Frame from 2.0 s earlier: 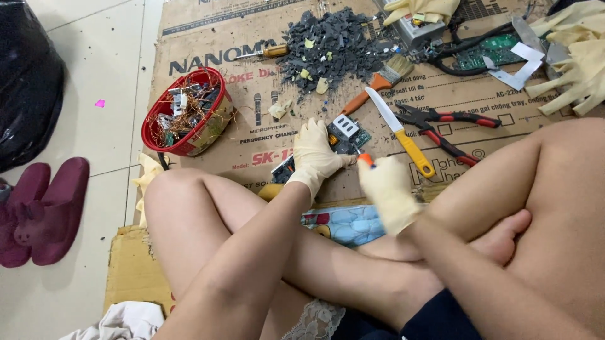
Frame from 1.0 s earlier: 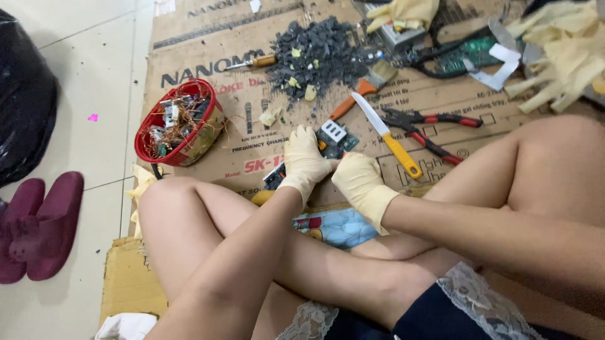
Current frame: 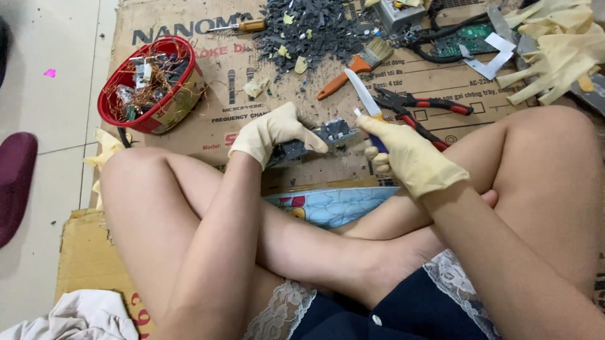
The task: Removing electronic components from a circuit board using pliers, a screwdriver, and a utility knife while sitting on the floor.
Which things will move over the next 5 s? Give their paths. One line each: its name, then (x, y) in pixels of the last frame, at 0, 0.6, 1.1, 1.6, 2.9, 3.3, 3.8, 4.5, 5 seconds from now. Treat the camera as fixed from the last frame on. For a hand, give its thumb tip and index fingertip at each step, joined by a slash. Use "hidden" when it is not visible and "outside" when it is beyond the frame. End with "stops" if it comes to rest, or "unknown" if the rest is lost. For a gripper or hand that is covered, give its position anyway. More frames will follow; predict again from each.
long green circuit board: (310, 142) (304, 152) (290, 159) (286, 160) (292, 158) (293, 161) (295, 165) stops
orange and blue screwdriver: (375, 138) (370, 148) (375, 154) (368, 161) (375, 153) (372, 175) (376, 172) (357, 177) (355, 184)
left hand: (322, 150)/(320, 138) (312, 116)/(309, 130) (307, 131)/(305, 152) (305, 133)/(304, 153) (309, 133)/(307, 153) (311, 137)/(311, 148) (313, 134)/(315, 152) (314, 135)/(316, 153) (312, 135)/(313, 157)
right hand: (359, 116)/(364, 136) (354, 142)/(362, 148) (372, 162)/(374, 158) (366, 164)/(370, 163) (370, 159)/(377, 152) (366, 175)/(370, 185) (369, 168)/(375, 177) (350, 178)/(366, 190) (350, 182)/(364, 202)

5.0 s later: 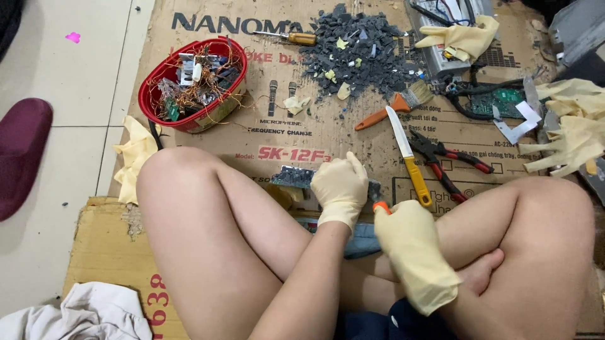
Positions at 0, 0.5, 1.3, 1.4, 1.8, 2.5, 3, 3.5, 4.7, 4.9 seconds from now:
orange and blue screwdriver: (384, 211) (403, 208) (390, 210) (396, 211) (393, 197) (390, 188) (385, 198) (381, 202) (404, 200) (402, 199)
left hand: (351, 155)/(345, 175) (351, 156)/(347, 171) (354, 155)/(351, 171) (355, 155)/(351, 172) (355, 158)/(350, 175) (354, 161)/(348, 173) (356, 157)/(349, 173) (350, 153)/(344, 169) (352, 167)/(348, 185) (354, 168)/(346, 186)
right hand: (381, 209)/(389, 229) (406, 207)/(408, 221) (387, 216)/(392, 218) (389, 216)/(397, 222) (389, 199)/(394, 205) (387, 192)/(405, 200) (376, 213)/(394, 208) (375, 200)/(384, 223) (401, 199)/(421, 209) (398, 202)/(420, 209)

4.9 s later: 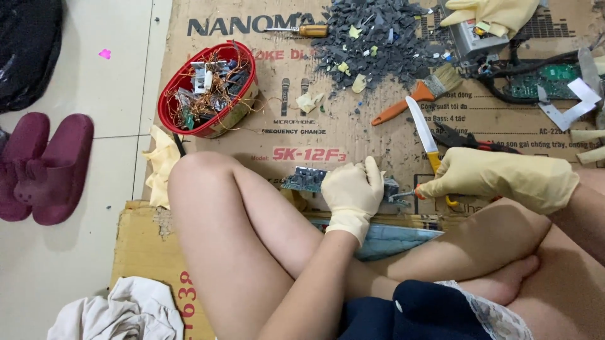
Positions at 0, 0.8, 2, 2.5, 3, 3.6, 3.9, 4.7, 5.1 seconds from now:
orange and blue screwdriver: (425, 192) (431, 196) (438, 177) (426, 188) (423, 186) (411, 183) (418, 200) (423, 180) (421, 175)
right hand: (421, 195)/(446, 202) (428, 208)/(432, 204) (437, 184)/(443, 180) (425, 191)/(429, 200) (449, 173)/(456, 182) (405, 178)/(424, 182) (415, 204)/(436, 222) (419, 182)/(439, 186) (414, 179)/(432, 181)

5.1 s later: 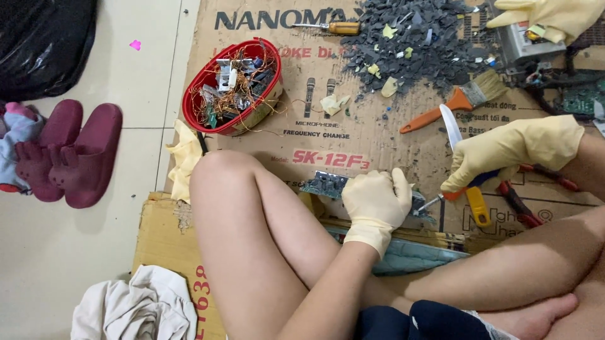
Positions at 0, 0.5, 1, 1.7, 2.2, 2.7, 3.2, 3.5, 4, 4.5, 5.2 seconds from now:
orange and blue screwdriver: (459, 190) (450, 186) (445, 188) (444, 229) (466, 211) (449, 201) (452, 210) (447, 216) (444, 228) (439, 237) (421, 239)
left hand: (397, 173)/(386, 187) (396, 173)/(385, 186) (396, 174)/(383, 188) (405, 172)/(395, 190) (397, 175)/(391, 186) (395, 174)/(387, 187) (394, 176)/(387, 188) (394, 176)/(387, 187) (393, 177)/(387, 188) (393, 176)/(386, 189) (405, 145)/(391, 173)
right hand: (451, 194)/(472, 197) (441, 191)/(465, 184) (437, 198)/(460, 186) (435, 230)/(444, 238) (460, 218)/(473, 219) (451, 207)/(459, 212) (450, 220)/(451, 199) (445, 218)/(464, 236) (437, 224)/(452, 254) (433, 239)/(444, 259) (417, 239)/(420, 263)

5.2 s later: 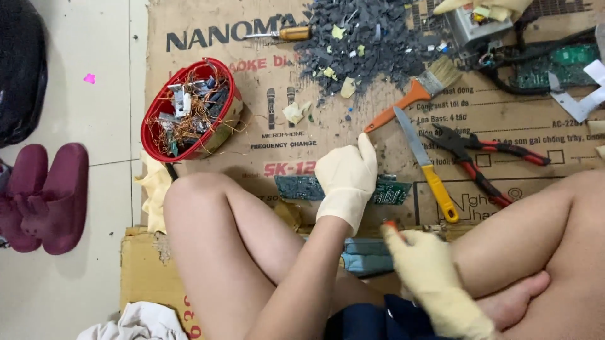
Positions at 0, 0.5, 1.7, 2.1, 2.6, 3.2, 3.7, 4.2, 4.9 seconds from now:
long green circuit board: (342, 190) (337, 195) (327, 199) (328, 197) (328, 198) (333, 202) (330, 199) (332, 199) (339, 198)
orange and blue screwdriver: (393, 229) (441, 261) (378, 255) (401, 235) (386, 231) (393, 232) (365, 203) (371, 202) (413, 146)
left hand: (364, 138)/(357, 167) (364, 167)/(356, 185) (359, 171)/(350, 189) (361, 169)/(352, 192) (358, 171)/(351, 193) (356, 172)/(353, 189) (366, 172)/(357, 188) stops
right hand: (388, 230)/(395, 253) (446, 232)/(458, 242) (410, 229)/(423, 240) (423, 225)/(426, 213) (408, 223)/(422, 236) (411, 229)/(409, 251) (387, 211)/(395, 203) (396, 194)/(399, 193) (456, 140)/(489, 111)

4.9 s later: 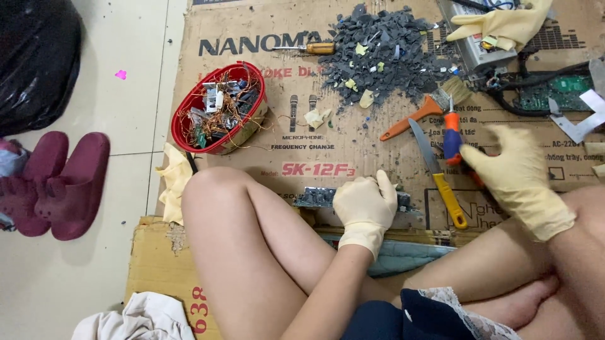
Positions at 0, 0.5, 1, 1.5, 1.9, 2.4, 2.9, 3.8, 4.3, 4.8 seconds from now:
orange and blue screwdriver: (452, 135) (452, 135) (452, 135) (452, 135) (452, 135) (452, 135) (452, 135) (469, 216) (357, 228) (349, 205)
red and black pliers: (480, 170) (501, 146) (492, 206) (462, 215) (460, 222) (463, 243) (474, 121) (504, 158) stops
right hand: (462, 151)/(490, 128) (507, 158)/(524, 140) (517, 232)/(516, 228) (499, 239)/(504, 237) (498, 248)/(497, 248) (460, 242)/(476, 259) (491, 147)/(495, 154) (486, 210)/(499, 199) (419, 209)/(444, 211) (411, 211)/(437, 217)

